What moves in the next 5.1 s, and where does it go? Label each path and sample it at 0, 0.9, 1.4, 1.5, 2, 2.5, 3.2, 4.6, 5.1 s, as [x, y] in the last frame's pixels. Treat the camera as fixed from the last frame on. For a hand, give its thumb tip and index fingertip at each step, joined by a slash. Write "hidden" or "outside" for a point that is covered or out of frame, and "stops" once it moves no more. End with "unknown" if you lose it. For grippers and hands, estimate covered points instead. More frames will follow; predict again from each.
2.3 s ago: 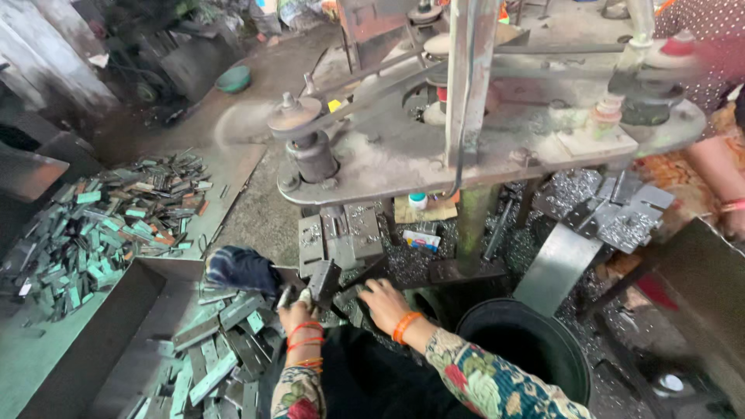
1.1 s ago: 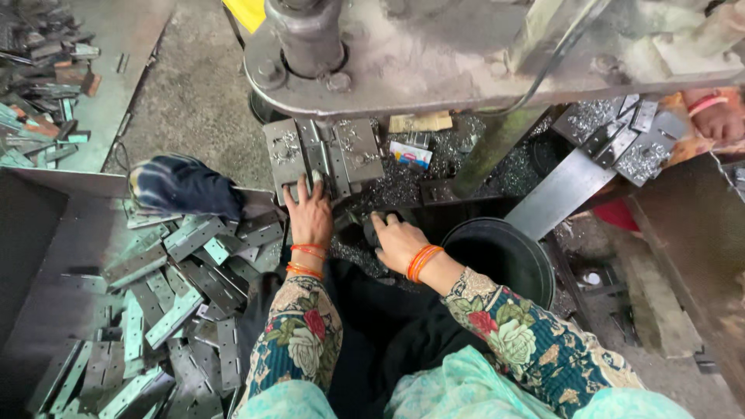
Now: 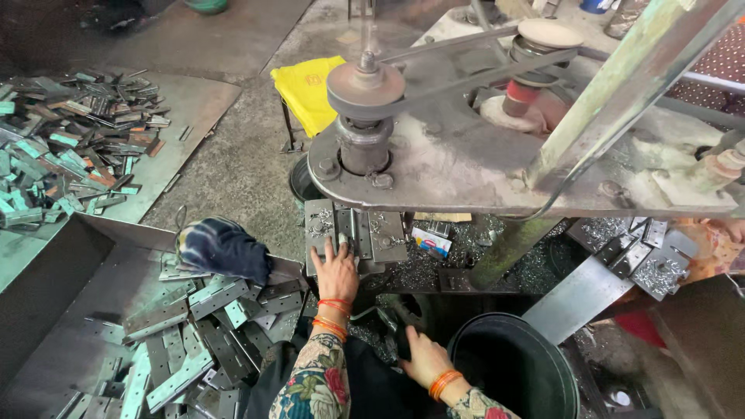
steel hinge: [353, 236] [356, 225] [354, 211] [358, 222] [360, 224] [352, 246] [376, 266] [370, 225] [365, 209]
dark metal drill press lever: [398, 338] [396, 323] [397, 326] [397, 319] [401, 345] [394, 314] [397, 306] [407, 307] [409, 321]
left hand: [350, 262]/[348, 253] [355, 249]/[352, 238] [355, 237]/[352, 229] [354, 235]/[352, 224] [349, 232]/[349, 223] [357, 287]/[348, 274] [344, 263]/[336, 258] [372, 256]/[368, 247] [374, 247]/[369, 241]
right hand: [398, 360]/[408, 323] [401, 340]/[406, 305] [401, 354]/[408, 316] [402, 344]/[406, 307] [400, 371]/[404, 333] [395, 342]/[402, 315] [403, 276]/[409, 251] [418, 333]/[417, 299] [415, 348]/[417, 310]

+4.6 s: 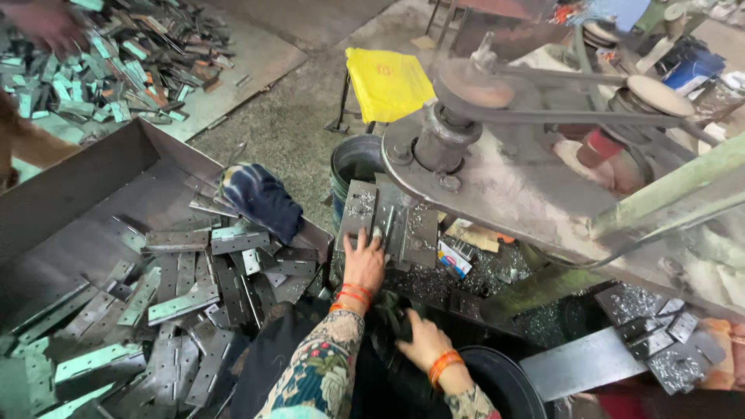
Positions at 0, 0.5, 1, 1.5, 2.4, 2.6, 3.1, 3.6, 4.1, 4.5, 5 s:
steel hinge: [390, 230] [389, 213] [394, 207] [395, 207] [390, 201] stops
steel hinge: hidden hidden hidden hidden [232, 285] [232, 285] [233, 290] [230, 288] [255, 292] [255, 296] [388, 248]
dark metal drill press lever: [400, 321] [397, 336] [401, 344] [402, 335] [401, 319] [400, 320] [398, 321] [401, 323] [399, 322] [396, 319] [405, 325]
left hand: [383, 262]/[381, 251] [388, 254]/[384, 246] [399, 235]/[394, 229] [396, 240]/[388, 229] [253, 301]/[242, 288] [263, 309]/[258, 299] [267, 321]/[254, 299] [254, 300]/[226, 292] [251, 303]/[228, 292] [244, 304]/[221, 281] [407, 301]/[403, 279]
right hand: [403, 351]/[412, 317] [395, 363]/[408, 328] [401, 370]/[410, 325] [405, 360]/[411, 320] [401, 335]/[410, 303] [401, 336]/[408, 303] [397, 337]/[405, 305] [398, 339]/[404, 306] [397, 339]/[404, 307] [395, 339]/[402, 306] [402, 339]/[409, 312]

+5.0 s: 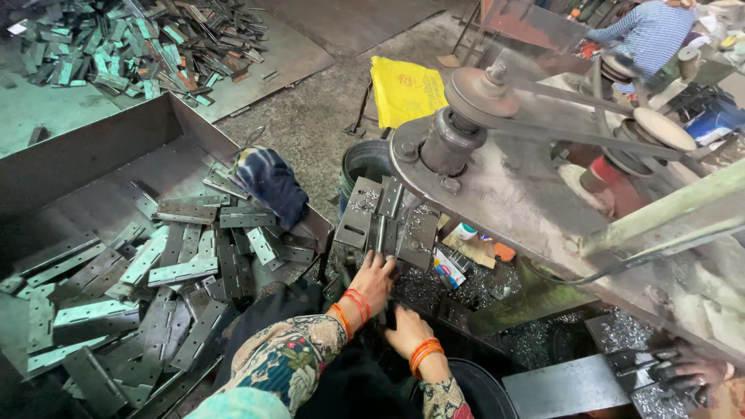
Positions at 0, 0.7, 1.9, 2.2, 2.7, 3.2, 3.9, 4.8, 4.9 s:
steel hinge: [382, 237] [382, 224] [383, 206] [385, 201] [385, 198] [390, 201] [380, 233] [410, 245] [408, 241]
dark metal drill press lever: [389, 314] [378, 338] [376, 342] [386, 314] [382, 334] [379, 345] [384, 308] [406, 337] [406, 337]
left hand: [393, 292]/[393, 272] [372, 255]/[371, 246] [386, 236]/[383, 229] [386, 236]/[381, 228] [383, 233]/[381, 223] [383, 236]/[381, 227] [372, 272]/[366, 263] [384, 237]/[382, 226] [376, 235]/[374, 219]
right hand: [384, 328]/[394, 304] [370, 351]/[390, 317] [367, 353]/[387, 323] [383, 331]/[397, 302] [373, 345]/[391, 314] [369, 362]/[389, 329] [383, 328]/[394, 296] [430, 268]/[435, 261] [437, 267]/[446, 260]

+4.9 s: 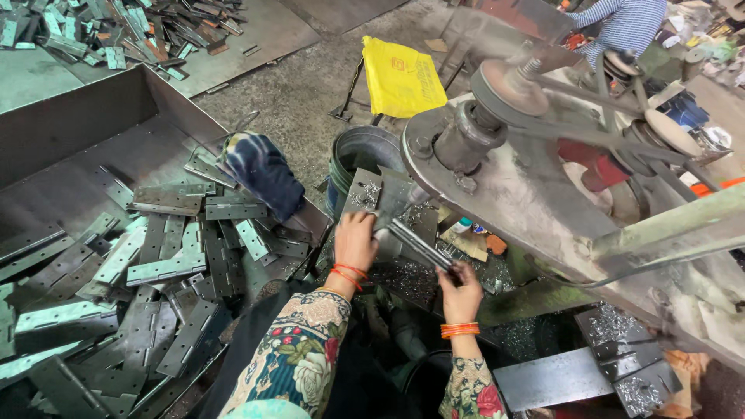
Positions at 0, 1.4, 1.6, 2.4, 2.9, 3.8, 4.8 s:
steel hinge: [414, 244] [388, 214] [389, 211] [388, 215] [386, 216] [387, 214] [387, 201]
dark metal drill press lever: [407, 338] [381, 335] [382, 329] [384, 321] [380, 334] [386, 323] [376, 346]
left hand: [379, 236]/[377, 219] [385, 242]/[378, 233] [381, 243]/[377, 234] [380, 247]/[376, 237] [378, 252]/[376, 238] [382, 245]/[380, 238] [387, 238]/[380, 227]
right hand: [439, 269]/[449, 262] [375, 348]/[392, 315] [372, 352]/[390, 320] [381, 341]/[396, 308] [373, 355]/[391, 324] [382, 346]/[396, 315] [368, 358]/[387, 330]

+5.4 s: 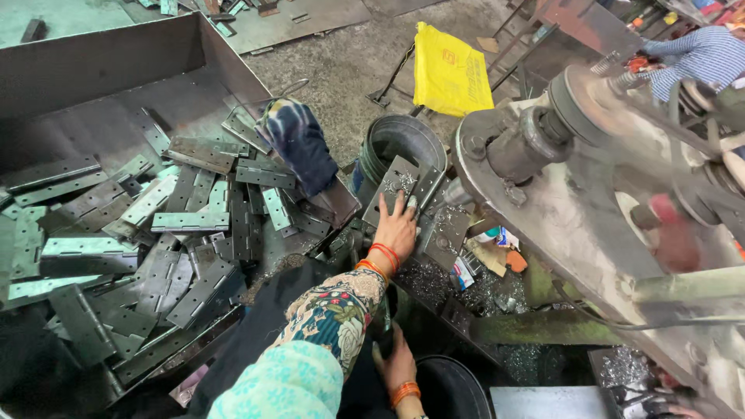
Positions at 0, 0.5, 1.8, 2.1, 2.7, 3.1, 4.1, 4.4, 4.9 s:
steel hinge: [246, 223] [246, 223] [412, 236] [408, 234] [412, 218] [413, 218] [416, 205] [420, 213] [425, 205]
dark metal drill press lever: [384, 334] [402, 310] [400, 313] [400, 313] [391, 331] [398, 312] [383, 333] [396, 321] [385, 331]
left hand: [415, 228]/[412, 218] [359, 225]/[356, 211] [400, 268]/[410, 251] [405, 273]/[405, 258] [400, 250]/[411, 242] [397, 248]/[413, 241] [405, 237]/[403, 231] [406, 236]/[404, 230] [411, 233]/[410, 227]
right hand: [374, 344]/[395, 320] [400, 325]/[414, 305] [392, 326]/[409, 295] [392, 326]/[408, 296] [378, 345]/[402, 313] [391, 331]/[409, 303] [373, 341]/[394, 316] [387, 338]/[408, 305] [374, 342]/[394, 320]

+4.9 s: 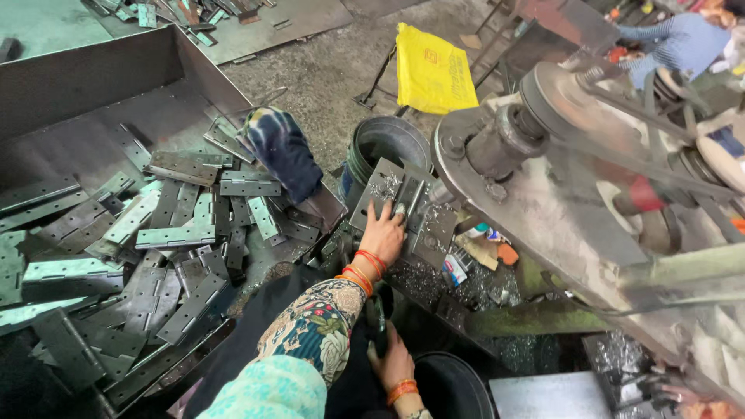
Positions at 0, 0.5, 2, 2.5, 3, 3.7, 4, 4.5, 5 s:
steel hinge: [411, 205] [405, 197] [410, 237] [435, 243] [401, 231] [407, 225] [405, 223] [406, 212] [405, 212]
dark metal drill press lever: [378, 334] [378, 338] [412, 332] [409, 333] [409, 333] [396, 309] [378, 342] [387, 326] [393, 317]
left hand: [399, 234]/[397, 228] [401, 230]/[394, 218] [399, 256]/[399, 244] [396, 233]/[395, 216] [389, 268]/[387, 246] [397, 253]/[393, 238] [399, 252]/[393, 240] [401, 239]/[395, 230] [396, 243]/[393, 236]
right hand: [369, 346]/[388, 322] [367, 349]/[389, 319] [412, 306]/[426, 289] [458, 268]/[467, 261] [400, 281]/[409, 257] [391, 326]/[411, 300] [370, 356]/[391, 326] [380, 342]/[401, 310] [389, 336]/[406, 305]

